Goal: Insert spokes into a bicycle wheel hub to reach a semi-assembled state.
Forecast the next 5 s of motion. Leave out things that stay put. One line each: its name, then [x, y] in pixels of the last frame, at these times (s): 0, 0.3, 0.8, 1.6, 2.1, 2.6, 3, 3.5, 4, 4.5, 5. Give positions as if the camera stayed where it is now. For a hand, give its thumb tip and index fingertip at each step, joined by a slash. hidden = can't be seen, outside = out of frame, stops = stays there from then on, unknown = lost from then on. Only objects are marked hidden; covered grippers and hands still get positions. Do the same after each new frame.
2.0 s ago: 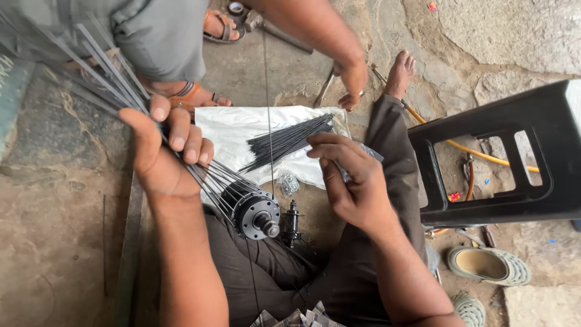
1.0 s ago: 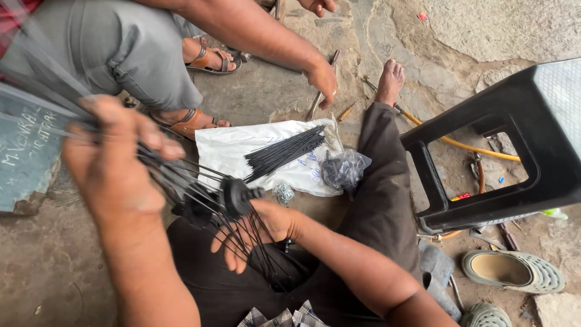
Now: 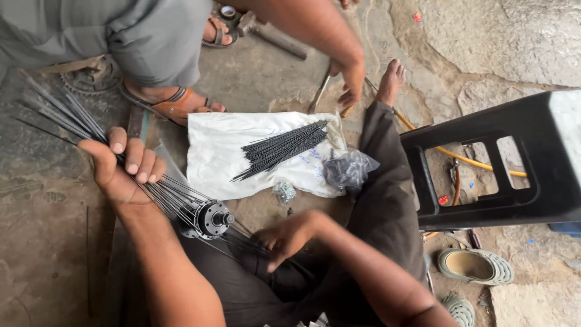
black wheel hub laced with spokes: [207, 220] [203, 215] [216, 206] [234, 190] [238, 193] [234, 198] [242, 191] stops
few black spokes: hidden hidden [301, 160] [436, 200] [379, 241] [387, 238] [329, 250] [278, 219] [336, 213] [335, 201] [323, 199]
left hand: [80, 149]/[121, 162] [66, 152]/[106, 161] [81, 140]/[120, 150] [98, 131]/[135, 133] [90, 138]/[128, 137] [88, 138]/[117, 136] [91, 138]/[131, 138] [95, 137]/[130, 137] [92, 138]/[124, 137] [97, 134]/[130, 135] [96, 132]/[130, 133]
right hand: [269, 270]/[254, 238] [298, 151]/[299, 147] [312, 141]/[310, 144] [392, 204]/[396, 212] [354, 235]/[371, 230] [361, 232]/[380, 227] [299, 244]/[308, 241] [277, 231]/[276, 227] [309, 213]/[311, 207] [304, 203]/[307, 198] [277, 205]/[279, 201]

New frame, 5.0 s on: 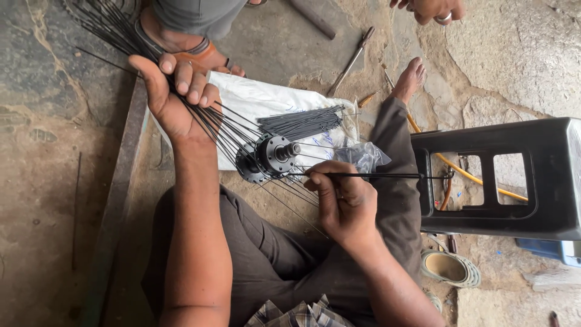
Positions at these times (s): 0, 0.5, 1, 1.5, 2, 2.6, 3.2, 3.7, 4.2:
black wheel hub laced with spokes: [270, 157] [267, 158] [260, 164] [273, 200] [312, 185] [239, 166] [261, 190] [294, 190] [301, 191]
few black spokes: [363, 175] [337, 168] [380, 115] hidden hidden hidden hidden hidden hidden
left hand: [133, 68]/[170, 77] [130, 68]/[168, 77] [118, 74]/[156, 82] [144, 95]/[194, 114] [310, 102]/[317, 116] [99, 155]/[127, 160] [103, 162]/[118, 181] [116, 122]/[121, 133] [200, 130]/[216, 145]
right hand: [316, 175]/[317, 171] [312, 184]/[311, 180] [375, 108]/[369, 114] [352, 156]/[346, 147] [298, 157]/[307, 158] [295, 189]/[302, 185] [353, 197]/[357, 180] [349, 213]/[355, 208] [376, 212]/[384, 206]

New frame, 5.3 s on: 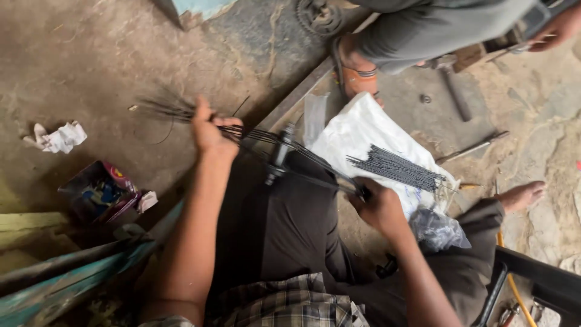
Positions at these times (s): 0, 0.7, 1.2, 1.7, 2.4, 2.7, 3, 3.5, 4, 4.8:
black wheel hub laced with spokes: [281, 154] [187, 116] [181, 116] [198, 106] stops
single dark spoke: [232, 114] [232, 114] [232, 114] [232, 114] [213, 139] [275, 154] [367, 161] [389, 218] [421, 215] [435, 227]
left hand: [198, 96]/[209, 114] [111, 146]/[128, 148] [106, 119]/[121, 126] [126, 134]/[124, 140] [196, 168]/[189, 171] [268, 181]/[257, 184] [333, 217]/[327, 224] [331, 235]/[325, 233] [332, 246]/[325, 248] [349, 234]/[351, 231]
right hand: [348, 196]/[354, 179] [264, 84]/[258, 80] [362, 141]/[364, 135] [388, 194]/[386, 187] [397, 205]/[402, 195] [384, 208]/[391, 194] [347, 210]/[336, 199] [434, 197]/[419, 194] [442, 208]/[432, 192] [484, 221]/[482, 213]

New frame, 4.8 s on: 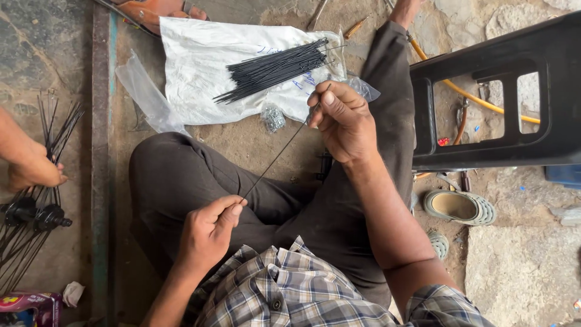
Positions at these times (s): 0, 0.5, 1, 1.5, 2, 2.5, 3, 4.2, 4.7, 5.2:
bare black wheel hub: [324, 166] [324, 166] [324, 166] [324, 166] [324, 166] [324, 166] [324, 166] [324, 166] [324, 166] [333, 159]
single dark spoke: [289, 144] [300, 147] [302, 142] [224, 144] [159, 146] [105, 147] hidden hidden hidden hidden
left hand: [240, 205]/[243, 198] [254, 211]/[262, 213] [258, 216]/[265, 223] [252, 199]/[260, 199] [198, 189]/[201, 186] [101, 208]/[100, 205] [92, 217]/[80, 215] [288, 105]/[285, 94] [306, 124]/[305, 116] [281, 127]/[277, 118]
right hand: [329, 95]/[321, 90] [324, 118]/[320, 91] [322, 111]/[326, 101] [302, 102]/[306, 97] [290, 89]/[287, 91] [288, 101]/[283, 103] [280, 106]/[278, 109] [355, 103]/[349, 96] [334, 118]/[359, 89] [321, 150]/[327, 142]

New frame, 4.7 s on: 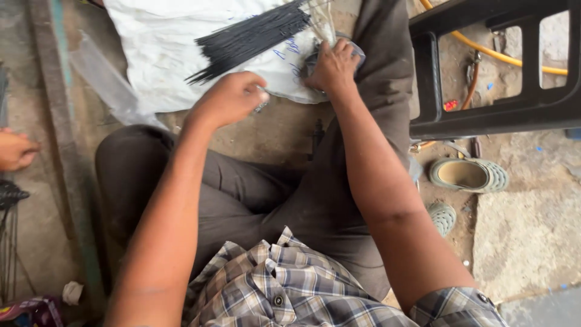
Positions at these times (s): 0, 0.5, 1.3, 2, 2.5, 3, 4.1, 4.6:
bare black wheel hub: [317, 140] [303, 129] [205, 88] [138, 57] [155, 59] [160, 62] [164, 69] [163, 73]
small bunch of black spokes: hidden hidden [264, 9] [267, 39] [315, 7] [304, 20] [303, 24] [311, 45]
left hand: [264, 96]/[263, 85] [241, 100]/[235, 89] [234, 91]/[226, 74] [195, 70]/[179, 37] [210, 75]/[195, 41] [211, 78]/[205, 43] [218, 87]/[213, 45] [219, 92]/[215, 48]
right hand: [303, 81]/[328, 44] [293, 119]/[298, 110] outside/[257, 23] [281, 10]/[270, 17] [275, 25]/[284, 19] [259, 48]/[262, 37] [272, 35]/[278, 32] [253, 55]/[255, 51]

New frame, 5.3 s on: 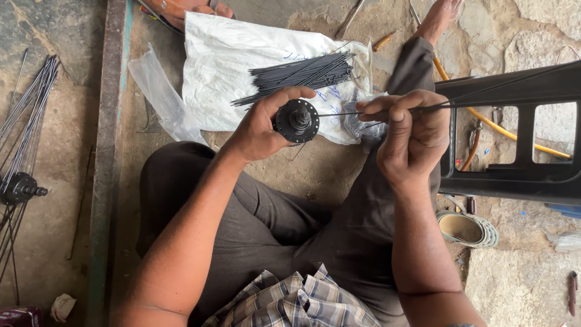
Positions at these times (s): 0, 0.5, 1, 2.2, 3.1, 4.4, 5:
small bunch of black spokes: [436, 104] [432, 101] [414, 102] [435, 87] [427, 106] [439, 110] [438, 116]
right hand: [397, 107]/[400, 106] [390, 104]/[392, 105] [386, 102]/[389, 102] [393, 99]/[388, 99] [410, 107]/[399, 109] [393, 112]/[385, 114] [380, 118]/[372, 114]

